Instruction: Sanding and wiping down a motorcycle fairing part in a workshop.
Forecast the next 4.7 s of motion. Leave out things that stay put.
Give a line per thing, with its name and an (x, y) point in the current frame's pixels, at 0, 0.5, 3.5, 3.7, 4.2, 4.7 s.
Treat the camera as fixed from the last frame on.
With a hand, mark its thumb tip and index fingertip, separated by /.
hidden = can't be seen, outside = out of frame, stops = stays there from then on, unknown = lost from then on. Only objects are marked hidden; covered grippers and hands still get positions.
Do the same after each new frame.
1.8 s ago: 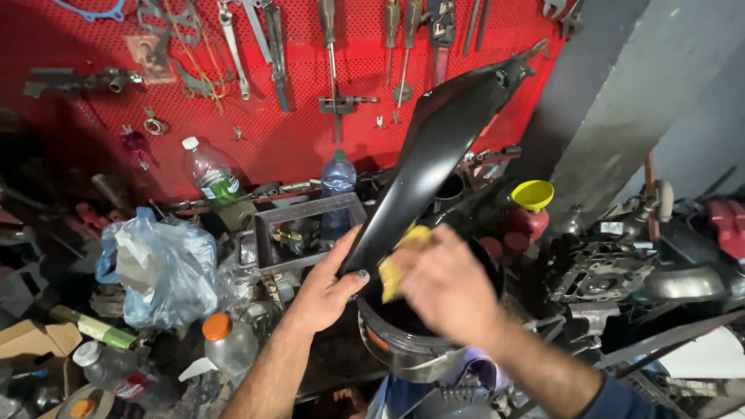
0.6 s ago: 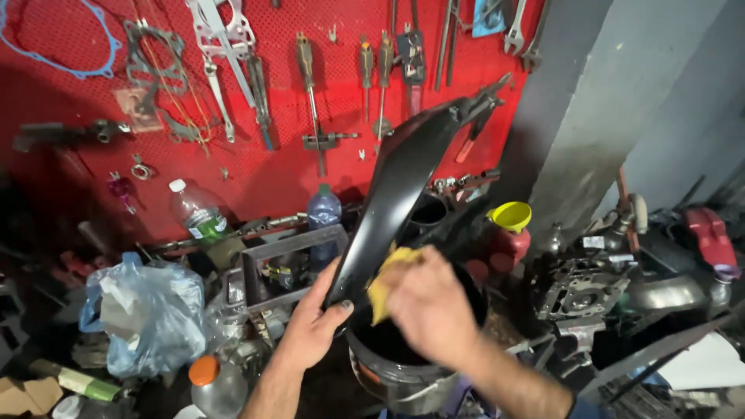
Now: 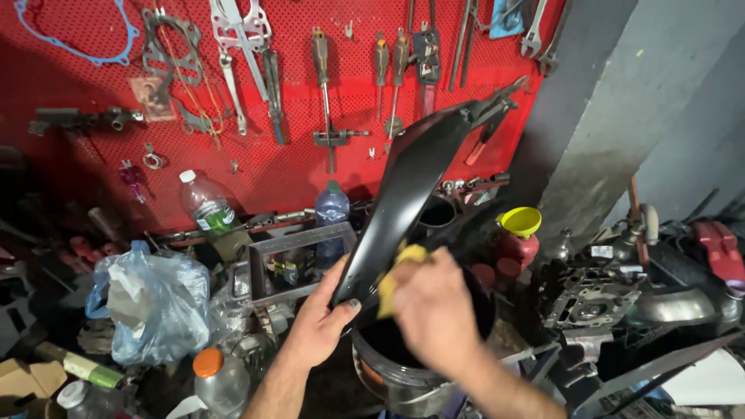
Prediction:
black motorcycle fairing: (400, 216) (401, 216) (384, 205) (389, 209) (395, 217) (397, 210)
yellow sandpaper sheet: (400, 274) (382, 293) (395, 282) (395, 282) (395, 282) (392, 274)
left hand: (354, 305)/(352, 255) (352, 304)/(349, 254) (348, 286)/(344, 241) (347, 295)/(344, 249) (351, 299)/(346, 251) (352, 303)/(352, 250)
right hand: (396, 299)/(392, 286) (383, 324)/(376, 306) outside/(709, 413) outside/(624, 391) (433, 361)/(427, 319) (383, 334)/(371, 293)

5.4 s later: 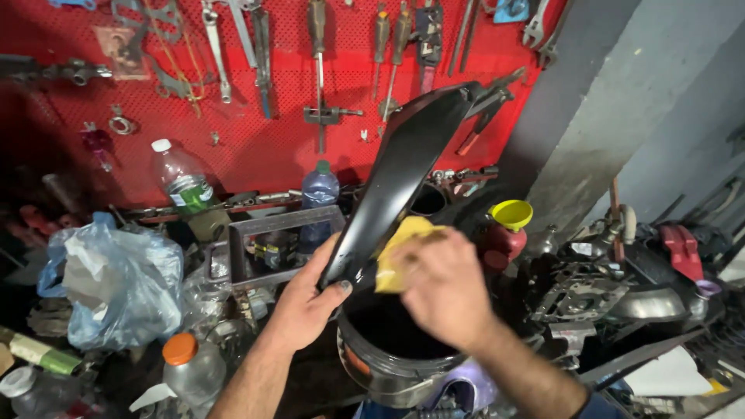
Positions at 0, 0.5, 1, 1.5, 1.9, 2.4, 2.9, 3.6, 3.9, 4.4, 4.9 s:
yellow sandpaper sheet: (403, 250) (398, 259) (392, 259) (410, 244) (389, 271) (414, 243) (382, 279) (399, 255) (400, 266) (387, 275) (394, 265)
right hand: (408, 296)/(393, 263) (394, 306)/(384, 279) (399, 307)/(388, 281) (402, 296)/(397, 276) (381, 317)/(376, 299) (407, 290)/(402, 274) (389, 309)/(379, 286) (398, 298)/(388, 274) (407, 278)/(399, 249) (386, 300)/(379, 277) (395, 288)/(389, 272)

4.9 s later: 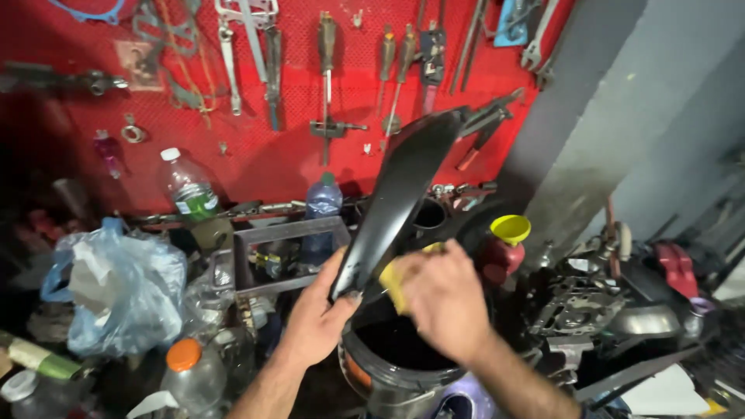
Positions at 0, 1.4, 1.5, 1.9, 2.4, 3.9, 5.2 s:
black motorcycle fairing: (396, 211) (396, 217) (397, 221) (397, 220) (399, 245) (320, 236) (403, 271)
yellow sandpaper sheet: (403, 277) (411, 268) (384, 297) (384, 292) (457, 216) hidden hidden
left hand: (352, 301)/(347, 251) (351, 304)/(345, 253) (348, 301)/(344, 250) (345, 298)/(339, 250) (352, 298)/(344, 254) (270, 310)/(248, 264) (344, 318)/(334, 284)
right hand: (403, 299)/(398, 283) (408, 296)/(405, 289) (383, 325)/(378, 311) (375, 328)/(367, 310) (455, 229)/(452, 226) (444, 348)/(430, 322) (381, 382)/(408, 292)

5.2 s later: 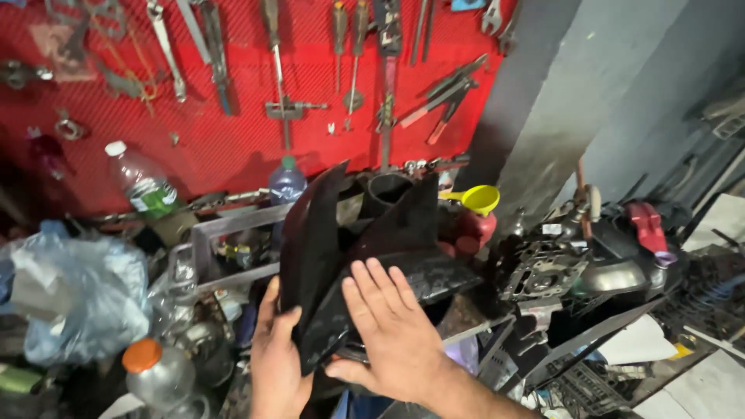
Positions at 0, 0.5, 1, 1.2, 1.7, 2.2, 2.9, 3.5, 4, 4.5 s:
black motorcycle fairing: (355, 256) (361, 272) (364, 269) (365, 269) (363, 268) (369, 255) (361, 251) (362, 251) (373, 246) (384, 211)
left hand: (295, 310)/(285, 277) (301, 315)/(290, 275) (306, 315)/(295, 277) (306, 312)/(296, 276) (306, 312)/(293, 273) (313, 315)/(295, 268) (311, 315)/(290, 268) (315, 316)/(291, 268) (322, 323)/(294, 274) (288, 336)/(228, 276)
right hand: (331, 372)/(351, 278) (360, 400)/(370, 308) (397, 382)/(426, 306) outside/(355, 335) (442, 369)/(448, 306) (345, 385)/(364, 292) (377, 360)/(395, 276) (362, 392)/(346, 326) (455, 229)/(459, 205) (446, 78)/(475, 4)

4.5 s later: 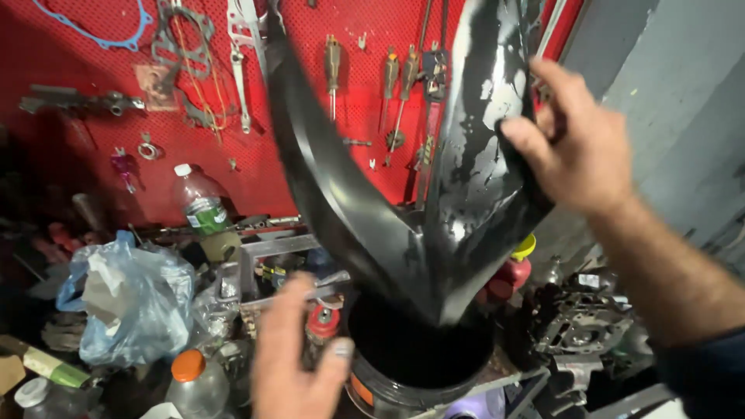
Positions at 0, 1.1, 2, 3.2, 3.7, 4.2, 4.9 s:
black motorcycle fairing: (436, 239) hidden (385, 187) (464, 228) (467, 229) (459, 220) (457, 216)
yellow sandpaper sheet: hidden hidden (435, 304) (471, 270) (393, 303) (411, 291) (453, 263)
right hand: (507, 126)/(539, 66) (390, 343)/(388, 329) (460, 306)/(448, 301) (482, 310)/(485, 281) (384, 381)/(397, 302) (388, 375)/(399, 295) (430, 330)/(444, 283)

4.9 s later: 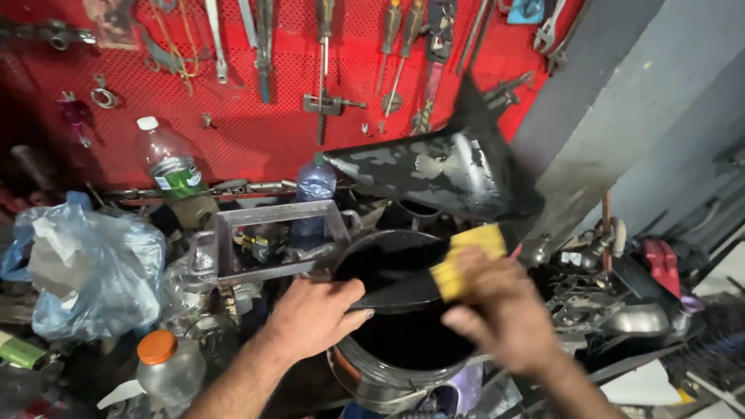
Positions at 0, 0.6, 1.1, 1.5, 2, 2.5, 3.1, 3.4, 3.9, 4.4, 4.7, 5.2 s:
black motorcycle fairing: (468, 204) (458, 212) (456, 211) (456, 207) (456, 210) (465, 205) (470, 203) (464, 210) (449, 211) (444, 287) (445, 294) (433, 300)
yellow sandpaper sheet: (466, 258) (490, 251) (479, 251) (481, 251) (487, 245) (425, 280) (389, 293) (484, 249) (497, 238) (508, 288) (510, 298) (493, 302)
left hand: (366, 318)/(352, 298) (365, 317)/(346, 301) (361, 316)/(342, 299) (361, 313)/(343, 296) (362, 313)/(344, 297) (358, 312)/(343, 293) (347, 311)/(345, 292) (365, 311)/(346, 294) (357, 306)/(343, 288) (345, 326)/(337, 338) (350, 338)/(337, 321) (361, 392)/(379, 320)
right hand: (439, 330)/(453, 279) (443, 312)/(468, 273) (432, 317)/(455, 264) (447, 309)/(465, 276) (454, 307)/(472, 263) (415, 333)/(432, 272) (374, 373)/(386, 294) (445, 304)/(464, 256) (473, 270)/(491, 239) (504, 323)/(517, 268) (499, 332)/(514, 276) (490, 328)/(496, 284)

